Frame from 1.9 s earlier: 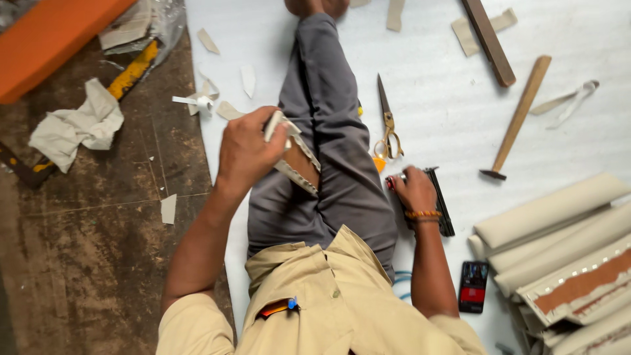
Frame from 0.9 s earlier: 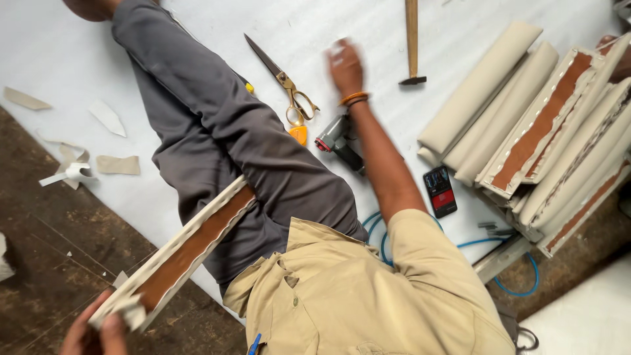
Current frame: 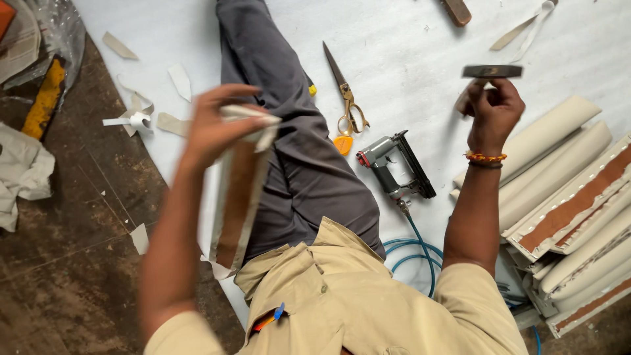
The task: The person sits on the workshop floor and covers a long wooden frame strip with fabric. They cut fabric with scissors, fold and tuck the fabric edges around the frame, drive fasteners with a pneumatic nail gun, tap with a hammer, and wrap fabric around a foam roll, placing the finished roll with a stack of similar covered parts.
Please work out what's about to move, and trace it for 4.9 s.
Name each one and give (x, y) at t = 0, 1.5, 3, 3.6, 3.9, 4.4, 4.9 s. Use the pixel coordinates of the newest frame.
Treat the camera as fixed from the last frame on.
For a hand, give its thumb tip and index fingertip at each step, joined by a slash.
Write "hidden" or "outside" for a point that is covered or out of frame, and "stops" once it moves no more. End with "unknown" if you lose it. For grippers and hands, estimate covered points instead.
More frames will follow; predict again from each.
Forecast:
cream fabric-covered wooden strip: (240, 192) (252, 197) (253, 204) (254, 201) (252, 201) (240, 188) (234, 185)
wooden-handled hammer: (479, 87) (413, 133) (341, 165) (391, 135) (436, 143) (425, 155) (425, 155)
brass-handled scissors: (345, 92) (345, 92) (345, 92) (345, 92) (345, 92) (348, 95) (359, 101)
left hand: (263, 122)/(258, 93) (302, 137)/(282, 121) (310, 146)/(301, 124) (313, 145)/(300, 125) (328, 149)/(307, 128) (320, 178)/(309, 159) (315, 187)/(315, 178)
right hand: (473, 79)/(477, 74) (416, 124)/(420, 118) (348, 167)/(355, 165) (390, 121)/(401, 122) (429, 101)/(440, 104) (341, 116)/(348, 101) (347, 117)/(359, 128)

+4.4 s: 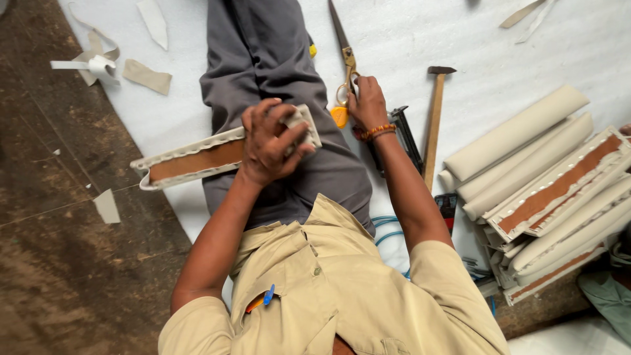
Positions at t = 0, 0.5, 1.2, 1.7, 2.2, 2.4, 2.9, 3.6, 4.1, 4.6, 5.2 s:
cream fabric-covered wooden strip: (227, 152) (219, 149) (228, 140) (228, 142) (228, 144) (227, 145) (226, 145) (222, 146) (221, 145) stops
brass-handled scissors: (349, 57) (358, 66) (336, 181) (332, 176) (332, 174) (335, 179) (331, 169) (333, 172) (328, 174) (319, 170) (339, 165)
left hand: (315, 147)/(305, 125) (307, 157)/(309, 147) (304, 122)/(291, 117) (308, 130)/(292, 127) (309, 129)/(294, 126) (305, 124)/(291, 120) (297, 132)/(283, 126) (295, 116)/(281, 105) (289, 102)/(284, 106) (287, 101)/(283, 110) (248, 86)/(253, 85)
right hand: (340, 81)/(349, 65) (345, 83)/(355, 96) (364, 197)/(351, 215) (350, 190)/(344, 210) (344, 192)/(347, 210) (358, 198)/(348, 216) (363, 183)/(342, 199) (353, 187)/(348, 204) (360, 187)/(342, 207) (344, 179)/(328, 203) (350, 187)/(341, 202)

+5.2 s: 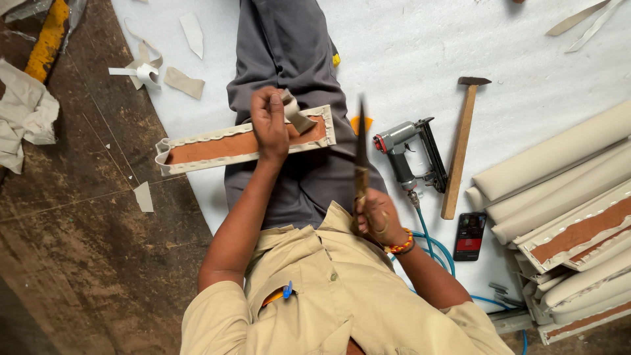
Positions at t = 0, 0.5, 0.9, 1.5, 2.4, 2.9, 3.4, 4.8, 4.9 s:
cream fabric-covered wooden strip: (245, 143) (242, 143) (242, 137) (234, 146) (217, 96) (268, 109) (262, 106) (266, 115) (266, 114)
brass-handled scissors: (361, 173) (387, 164) (384, 162) (382, 161) (376, 155) (384, 173) (374, 183) (363, 182) (362, 179)
cream fabric scrap: (296, 111) (296, 105) (238, 86) (211, 66) stops
left hand: (275, 93)/(280, 91) (318, 128)/(316, 114) (276, 111)/(247, 70) (301, 131)/(276, 102) outside (182, 124)/(181, 124) (328, 114)/(322, 76) (341, 97)/(329, 93) (347, 97)/(331, 80)
right hand: (370, 196)/(361, 210) (392, 184)/(381, 199) (391, 182)/(379, 197) (388, 179)/(377, 196) (383, 175)/(373, 190) (393, 196)/(381, 209) (400, 209)/(375, 217) (388, 203)/(367, 217) (389, 201)/(365, 215)

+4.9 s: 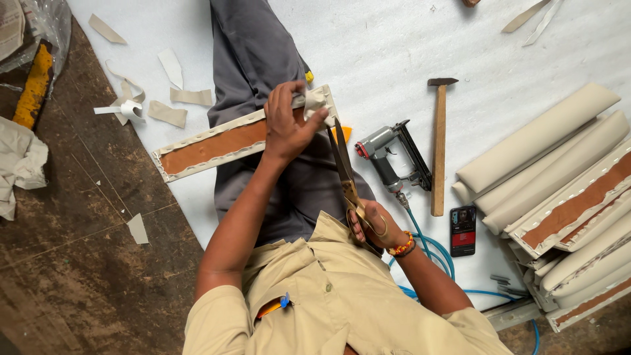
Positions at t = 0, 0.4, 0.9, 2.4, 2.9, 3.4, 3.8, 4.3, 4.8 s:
brass-handled scissors: (348, 187) (343, 177) (341, 178) (343, 180) (334, 168) (331, 175) stops
left hand: (322, 111)/(305, 97) (312, 112)/(305, 112) (306, 118)/(304, 114) (312, 108)/(310, 107) (314, 117)/(310, 100) (314, 116)/(310, 119) stops
right hand: (376, 205)/(356, 221) (371, 190)/(350, 210) (353, 195)/(351, 212) (375, 195)/(352, 213) (358, 178)/(336, 200) (344, 187)/(333, 208) stops

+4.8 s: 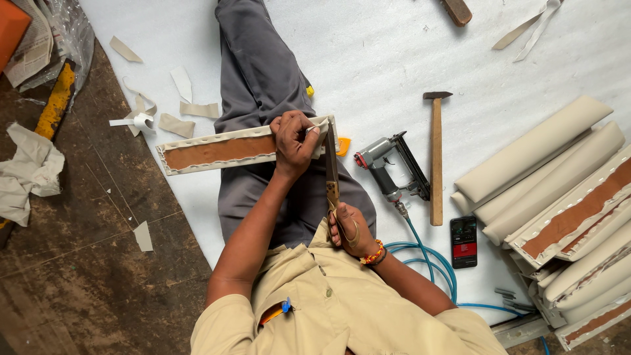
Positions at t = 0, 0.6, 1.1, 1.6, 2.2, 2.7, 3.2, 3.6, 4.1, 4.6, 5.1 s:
cream fabric-covered wooden strip: (246, 147) (248, 145) (252, 145) (252, 145) (276, 145) (269, 159) (272, 160) (272, 166) (280, 155) (278, 154) (283, 145)
brass-handled scissors: (332, 187) (369, 162) (373, 75) (364, 79) stops
curled white fabric scrap: hidden (294, 129) (183, 171) (181, 195) (178, 221) stops
left hand: (316, 130)/(312, 132) (280, 123)/(286, 122) (159, 162)/(166, 162) (152, 149)/(160, 150) (181, 152)/(184, 152) (189, 163)/(197, 169) (169, 193)/(181, 194) (177, 197)/(187, 198) (198, 177)/(203, 176) (206, 185)/(219, 187) (209, 190)/(226, 188)
right hand: (343, 203)/(334, 222) (370, 184)/(361, 196) (353, 82)/(375, 94) (359, 91)/(369, 88) (364, 133)/(364, 116) (322, 145)/(341, 102) (210, 223)/(191, 193) (298, 169)/(301, 137) (392, 125)/(389, 89) (311, 158)/(298, 133) (239, 233)/(216, 223)

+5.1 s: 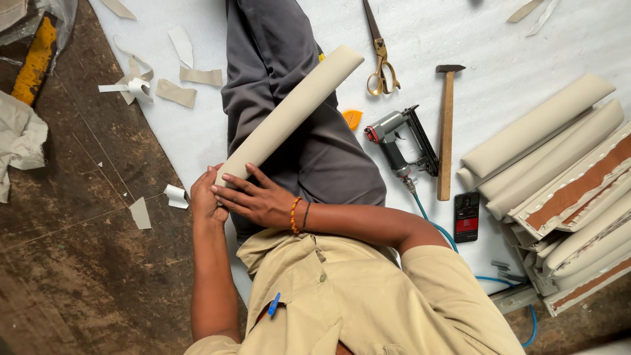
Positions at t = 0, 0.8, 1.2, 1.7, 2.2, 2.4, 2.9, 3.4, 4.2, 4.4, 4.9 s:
cream fabric-covered wooden strip: (286, 117) (291, 119) (290, 122) (291, 120) (288, 116) (288, 118) (288, 132) (294, 137) (305, 136) (301, 127) (303, 143)
left hand: (207, 165)/(224, 163) (217, 156)/(229, 155) (212, 155)/(221, 154) (217, 154)/(227, 157) (213, 152)/(215, 150) (210, 154)/(207, 147) (184, 147)/(207, 147) (186, 154)/(211, 154) (194, 139)/(203, 126) (188, 132)/(204, 133) (204, 161)/(219, 147)
right hand: (241, 209)/(217, 198) (392, 61)/(382, 28) (375, 58)/(364, 68) (375, 55)/(365, 63) (370, 53)/(358, 62) (378, 27)/(360, 49) (385, 60)/(373, 75) (396, 81)/(378, 93) (410, 99)/(414, 78) (412, 85)/(407, 71) (406, 110)/(392, 101)

